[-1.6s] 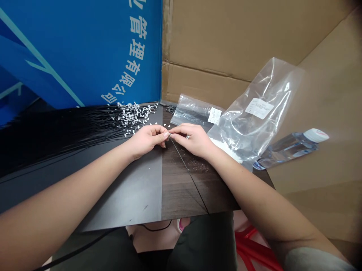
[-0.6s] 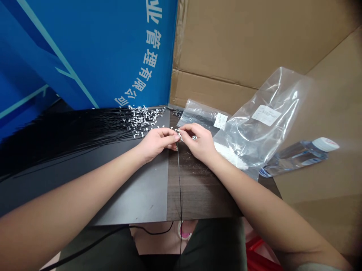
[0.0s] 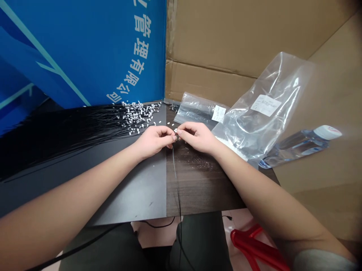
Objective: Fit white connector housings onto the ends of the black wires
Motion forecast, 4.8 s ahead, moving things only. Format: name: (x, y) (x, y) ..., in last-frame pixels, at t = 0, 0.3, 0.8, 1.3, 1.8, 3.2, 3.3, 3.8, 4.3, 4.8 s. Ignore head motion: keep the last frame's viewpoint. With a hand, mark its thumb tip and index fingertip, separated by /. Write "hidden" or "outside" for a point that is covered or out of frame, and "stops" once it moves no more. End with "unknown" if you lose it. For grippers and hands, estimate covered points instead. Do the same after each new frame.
thin black wire: (179, 202) (180, 202) (180, 201) (178, 202) (171, 201) stops

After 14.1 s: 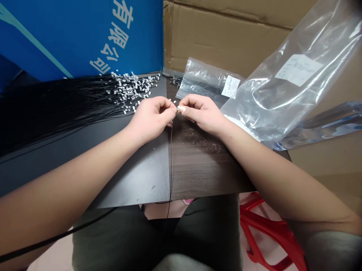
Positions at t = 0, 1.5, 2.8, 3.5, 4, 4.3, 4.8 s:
left hand: (176, 112)/(175, 116) (174, 114)/(175, 117) (176, 114)/(175, 117) (182, 116)/(178, 120) (180, 116)/(177, 119) stops

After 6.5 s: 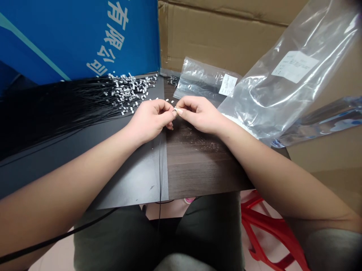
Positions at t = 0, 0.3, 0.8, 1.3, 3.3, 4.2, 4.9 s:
right hand: (177, 112)/(179, 115) (175, 110)/(179, 111) (175, 109)/(180, 111) (175, 109)/(181, 110) (204, 83)/(204, 89) (172, 82)/(173, 80) (174, 80)/(174, 81)

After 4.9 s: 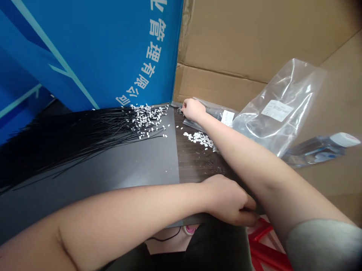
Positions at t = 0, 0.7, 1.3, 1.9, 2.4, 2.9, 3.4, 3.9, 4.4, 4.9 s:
thin black wire: hidden (224, 143) (256, 214) (181, 158) (243, 223) (218, 207) (216, 205) (214, 203) (214, 201) (213, 199)
left hand: (262, 225)/(245, 220) (260, 221)/(238, 216) (262, 267)/(249, 257) (203, 157)/(188, 153) (193, 140)/(188, 140) (187, 129)/(183, 130) (190, 132)/(184, 133) (186, 129)/(181, 133) (189, 133)/(185, 132) (190, 133)/(185, 134)
right hand: (184, 110)/(183, 111) (187, 82)/(187, 85) (268, 49)/(266, 79) (193, 123)/(196, 127) (248, 172)/(227, 168) (183, 132)/(187, 134) (182, 134)/(186, 136) (179, 137)/(185, 139) (183, 135)/(185, 141) (183, 136)/(184, 142)

